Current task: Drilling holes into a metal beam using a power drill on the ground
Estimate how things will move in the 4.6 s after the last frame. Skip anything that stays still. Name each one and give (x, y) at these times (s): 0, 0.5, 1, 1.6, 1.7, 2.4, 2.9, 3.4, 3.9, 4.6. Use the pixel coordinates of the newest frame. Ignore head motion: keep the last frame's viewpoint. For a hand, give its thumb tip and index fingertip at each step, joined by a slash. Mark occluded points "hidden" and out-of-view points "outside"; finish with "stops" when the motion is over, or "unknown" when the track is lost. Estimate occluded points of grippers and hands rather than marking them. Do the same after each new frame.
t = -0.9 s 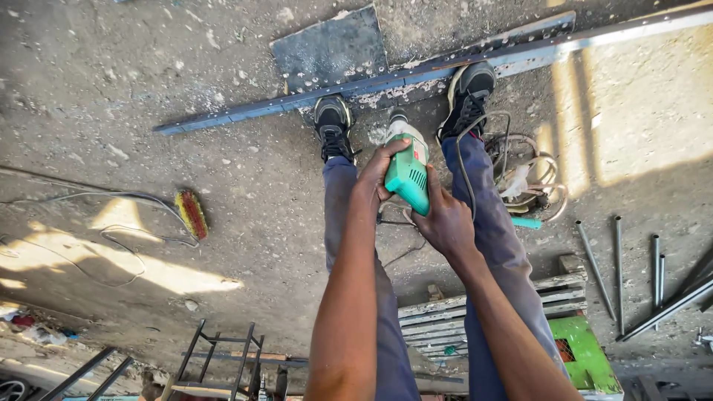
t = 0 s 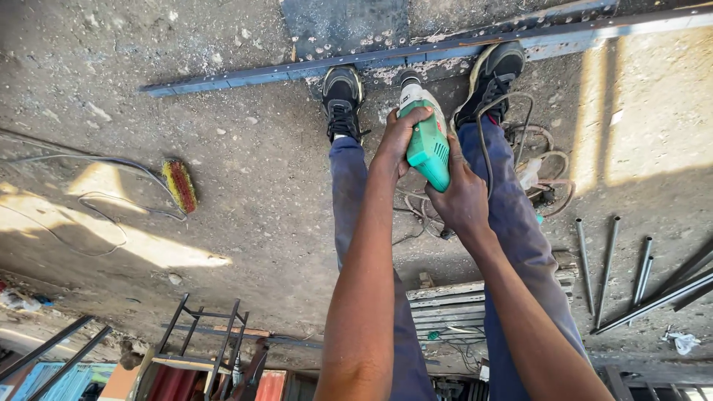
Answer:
left hand: (435, 108)/(403, 107) (432, 108)/(400, 107) (428, 109)/(400, 107) (428, 102)/(398, 104) (422, 109)/(393, 109) (431, 131)/(430, 123) (410, 138)/(417, 132) (411, 142)/(418, 137) (409, 140)/(416, 135) (415, 135)/(424, 131)
right hand: (431, 183)/(451, 134) (429, 184)/(447, 134) (424, 186)/(444, 137) (427, 185)/(446, 132) (423, 188)/(441, 134) (444, 184)/(444, 132) (431, 185)/(432, 139) (430, 185)/(431, 140) (425, 189)/(428, 146) (433, 185)/(432, 141)

